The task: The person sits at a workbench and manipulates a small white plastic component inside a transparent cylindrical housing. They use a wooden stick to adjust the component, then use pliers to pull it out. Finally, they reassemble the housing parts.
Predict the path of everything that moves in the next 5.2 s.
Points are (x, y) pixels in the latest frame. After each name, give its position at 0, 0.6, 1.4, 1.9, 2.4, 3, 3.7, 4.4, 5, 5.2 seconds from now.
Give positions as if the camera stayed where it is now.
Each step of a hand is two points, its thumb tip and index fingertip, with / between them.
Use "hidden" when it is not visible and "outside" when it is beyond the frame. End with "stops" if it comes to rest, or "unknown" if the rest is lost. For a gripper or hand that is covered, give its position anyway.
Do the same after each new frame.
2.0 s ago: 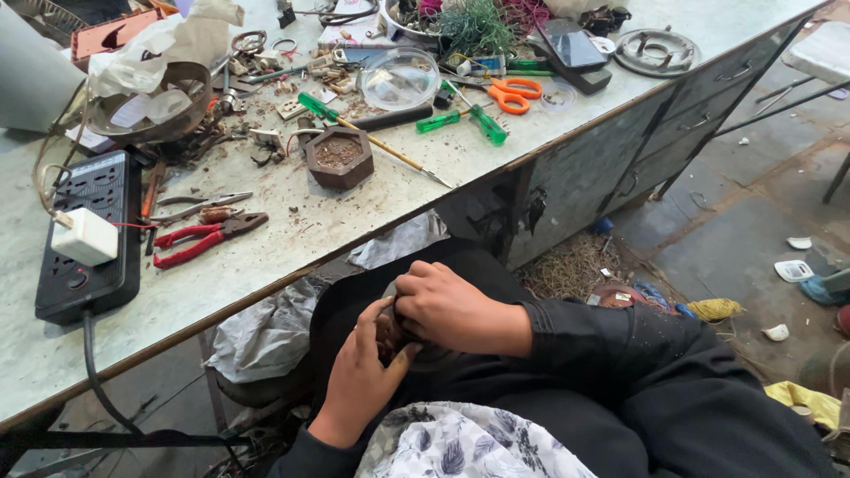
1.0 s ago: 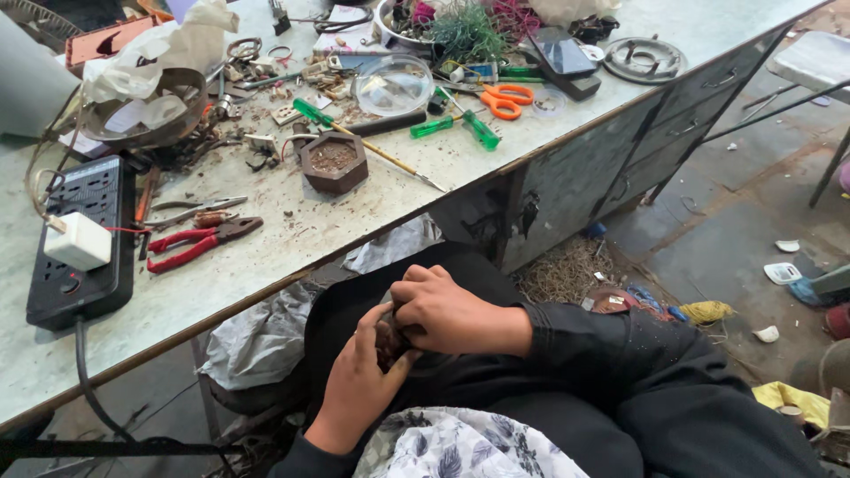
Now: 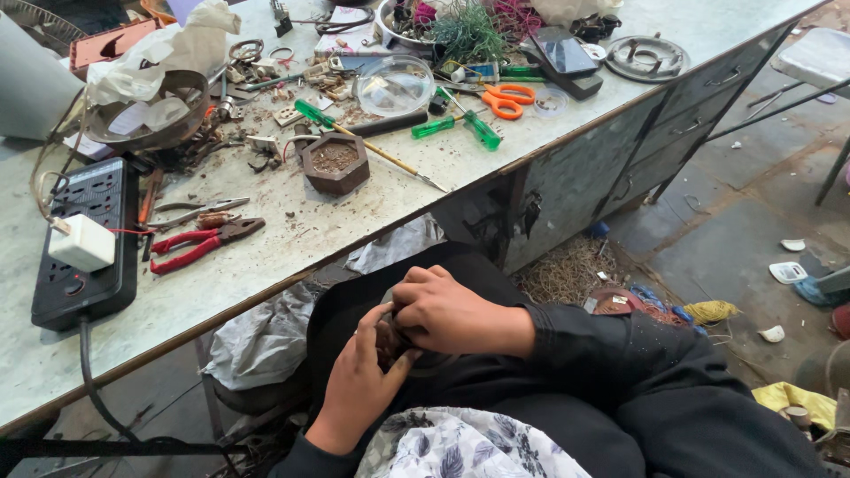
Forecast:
left hand: (415, 353)/(388, 303) (408, 354)/(387, 307) (403, 353)/(366, 301) (404, 355)/(373, 303) (403, 354)/(375, 303) stops
right hand: (412, 338)/(410, 331) (407, 337)/(400, 324) (404, 333)/(391, 317) stops

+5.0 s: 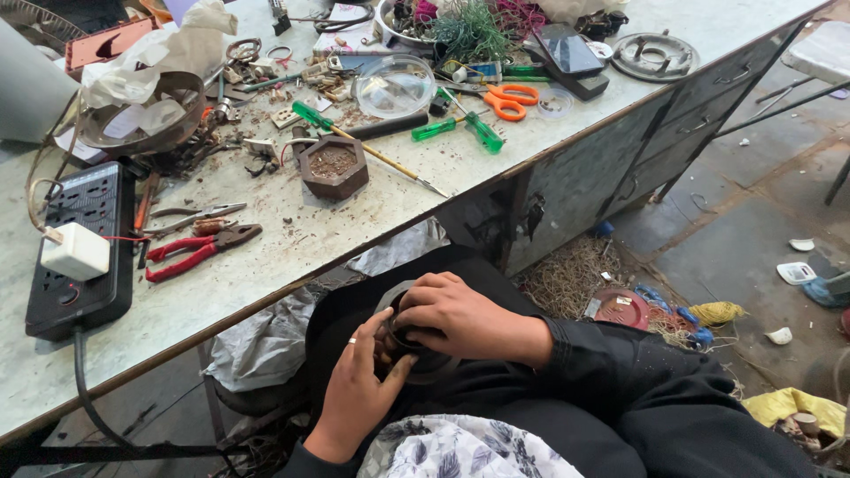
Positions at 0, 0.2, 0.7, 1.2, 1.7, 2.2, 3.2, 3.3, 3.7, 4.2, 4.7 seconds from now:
steel mixer jar with black base: (416, 333) (416, 334) (416, 334) (412, 333) (415, 332) (416, 332) (387, 329) (386, 329) stops
long green-handled screwdriver with yellow shaft: (368, 149) (368, 149) (368, 149) (368, 149) (368, 149) (364, 145) (383, 210) (389, 206) (406, 208) (403, 213) (397, 222)
left hand: (412, 358)/(389, 310) (412, 358)/(388, 310) (413, 360)/(387, 309) (414, 358)/(384, 305) (408, 359)/(395, 326) (410, 366)/(398, 329) (384, 351)/(360, 304) stops
right hand: (415, 341)/(401, 325) (414, 341)/(401, 326) (413, 338)/(399, 324) (407, 339)/(406, 330) (421, 223)/(421, 205) (409, 167)/(405, 165) (391, 280)/(387, 257) (390, 281)/(386, 260) (389, 292)/(385, 270) (384, 299)/(386, 276) (378, 304)/(372, 287)

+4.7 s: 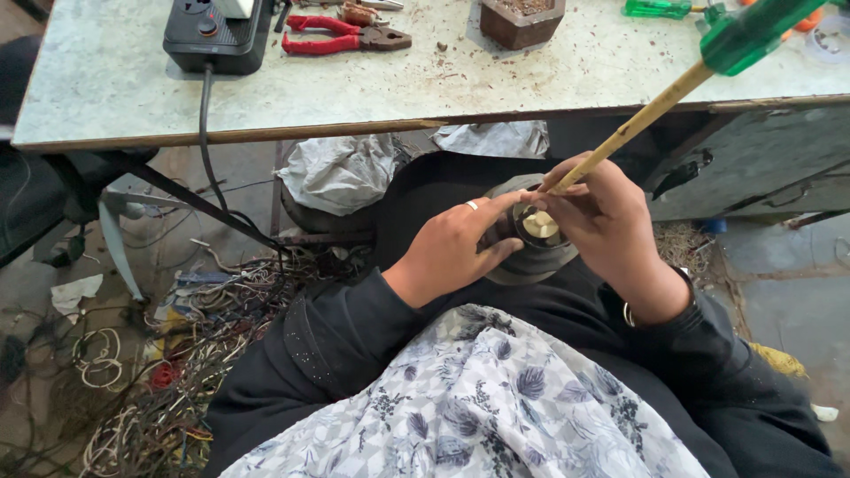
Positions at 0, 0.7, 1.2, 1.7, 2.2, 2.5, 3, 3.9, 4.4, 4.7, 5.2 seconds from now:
steel mixer jar with black base: (530, 232) (524, 238) (531, 235) (528, 234) (526, 230) (532, 228) (530, 232) (511, 248) (485, 252) stops
long green-handled screwdriver with yellow shaft: (651, 113) (603, 102) (648, 97) (671, 137) (786, 180) (813, 175) outside (748, 53) (543, 160) (552, 157) (555, 153)
left hand: (519, 247)/(523, 191) (526, 213)/(527, 195) (537, 221)/(518, 209) (539, 222)/(522, 203) (509, 211)/(505, 209) (515, 204)/(514, 201) (518, 232)/(510, 216) (462, 251)/(458, 245) (404, 284)/(405, 255) (401, 259)/(403, 243) (404, 259)/(405, 243)
right hand: (542, 199)/(549, 177) (534, 205)/(533, 162) (558, 178)/(570, 107) (552, 204)/(541, 163) (710, 175)/(725, 144) (723, 173)/(743, 142) (670, 176)/(675, 134) (642, 165)/(637, 149) (532, 216)/(539, 212) (536, 213)/(539, 214) (540, 212)/(542, 213)

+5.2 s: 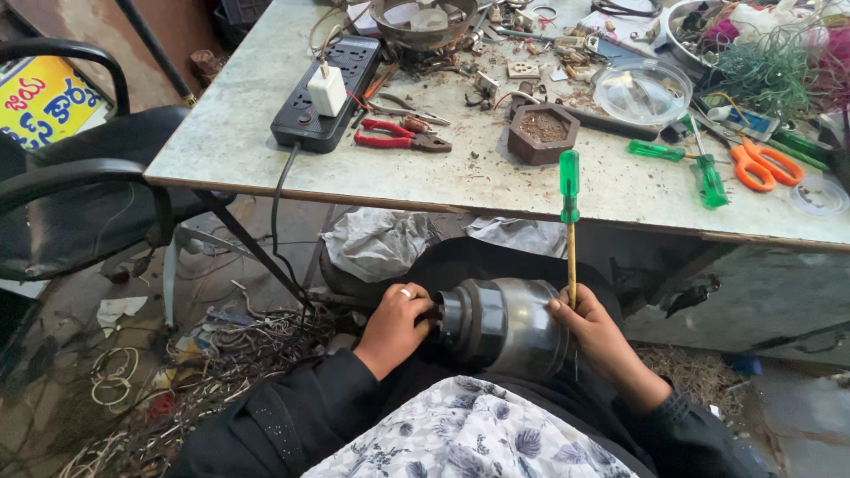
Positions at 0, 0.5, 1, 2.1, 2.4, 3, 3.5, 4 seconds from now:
steel mixer jar with black base: (505, 327) (505, 326) (505, 325) (556, 319) (556, 317) stops
long green-handled screwdriver with yellow shaft: (571, 252) (571, 252) (574, 263) (703, 255) (679, 253) (673, 248) (677, 248) (669, 236)
left hand: (427, 324)/(431, 310) (433, 322)/(436, 306) (498, 300)/(499, 296) (551, 351)/(555, 267) (551, 347)/(556, 269) stops
right hand: (555, 302)/(557, 304) (555, 302)/(558, 304) (592, 306)/(574, 302) (659, 265)/(643, 255) (627, 260)/(619, 249) (610, 255)/(608, 246) (611, 260)/(610, 253) (602, 260)/(595, 244)

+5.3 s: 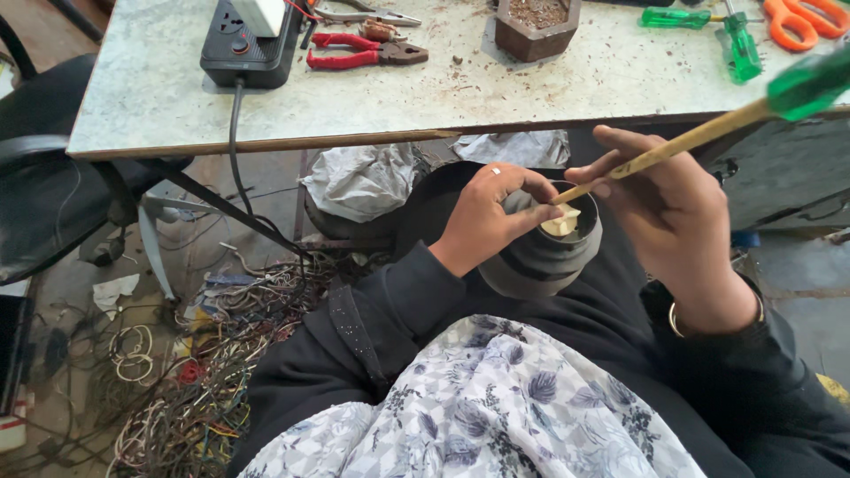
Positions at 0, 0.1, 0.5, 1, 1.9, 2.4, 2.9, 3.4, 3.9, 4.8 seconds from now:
long green-handled screwdriver with yellow shaft: (701, 135) (732, 138) (764, 147) (818, 169) (768, 199) (756, 200) (756, 203) (760, 203) (759, 174) (732, 157)
left hand: (560, 215)/(551, 195) (555, 212)/(550, 189) (547, 205)/(554, 175) (494, 90)/(495, 58) (560, 204)/(576, 191) (562, 208)/(578, 195) (565, 210)/(583, 196) (568, 213)/(585, 198) (571, 223)/(582, 207) (576, 218)/(581, 202)
right hand: (601, 185)/(603, 134) (619, 182)/(626, 130) (685, 154)/(707, 104) (773, 167)/(805, 134) (668, 197)/(692, 182) (658, 201)/(688, 191) (648, 201)/(681, 192) (641, 202)/(676, 182) (653, 202)/(665, 147) (624, 204)/(635, 167)

